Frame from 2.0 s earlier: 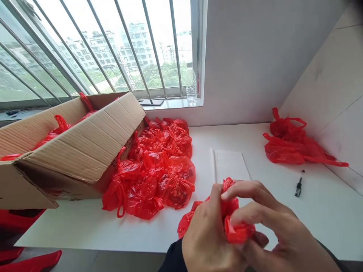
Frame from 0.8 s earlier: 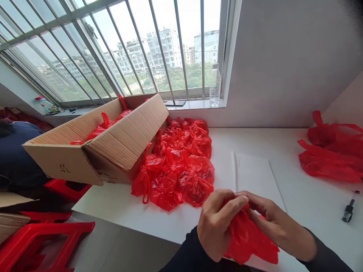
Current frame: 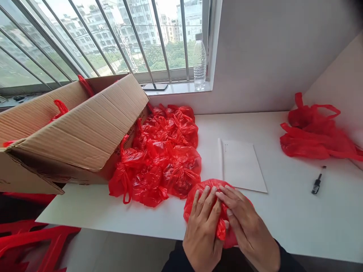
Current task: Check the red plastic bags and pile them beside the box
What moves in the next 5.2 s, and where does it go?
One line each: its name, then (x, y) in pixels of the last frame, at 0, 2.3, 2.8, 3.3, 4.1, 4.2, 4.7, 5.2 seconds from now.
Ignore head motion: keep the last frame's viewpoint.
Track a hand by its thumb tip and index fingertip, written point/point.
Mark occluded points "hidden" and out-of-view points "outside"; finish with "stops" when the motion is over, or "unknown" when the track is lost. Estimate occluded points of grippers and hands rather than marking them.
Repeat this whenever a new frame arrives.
red plastic bag: (214, 210) hidden (152, 108) stops
red plastic bag: (307, 144) (307, 144) (293, 135) (249, 186) (237, 207) (239, 208) (243, 209) (241, 212)

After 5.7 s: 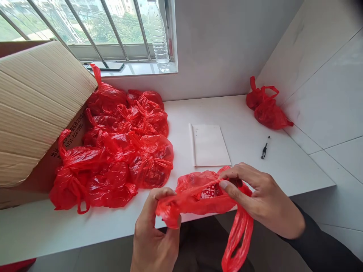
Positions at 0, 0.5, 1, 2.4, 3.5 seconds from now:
red plastic bag: (204, 193) (206, 194) (210, 194) (210, 193) (214, 197)
left hand: (175, 207)/(173, 199) (179, 195)/(177, 200) (181, 201)/(175, 192) (184, 188)/(186, 181) (182, 190)/(186, 180)
right hand: (224, 184)/(222, 186) (227, 183)/(222, 180) (235, 202)/(213, 200) (214, 190)/(218, 190) (230, 213)/(220, 213)

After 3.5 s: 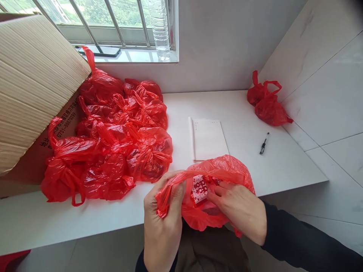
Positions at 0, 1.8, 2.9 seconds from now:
red plastic bag: (213, 190) (207, 219) (195, 192)
right hand: (228, 206)/(218, 206) (227, 179)/(216, 177) (224, 157)/(223, 159)

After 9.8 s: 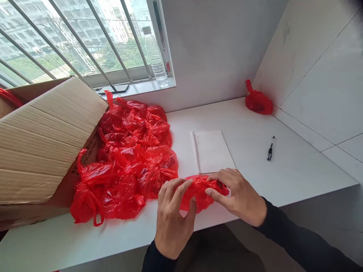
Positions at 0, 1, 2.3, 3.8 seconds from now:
red plastic bag: (201, 193) (193, 201) (201, 200) (210, 209)
left hand: (189, 197)/(191, 184) (177, 205)/(168, 199) (181, 207)/(183, 203) unknown
right hand: (211, 190)/(210, 184) (207, 204)/(194, 195) (212, 194)/(200, 196) (239, 209)/(228, 212)

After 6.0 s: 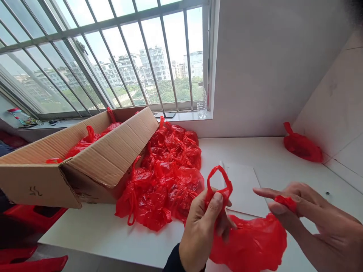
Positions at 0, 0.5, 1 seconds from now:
red plastic bag: (250, 242) (238, 246) (237, 241)
left hand: (223, 196)/(231, 206) (230, 198)/(247, 217) (233, 233)/(242, 220)

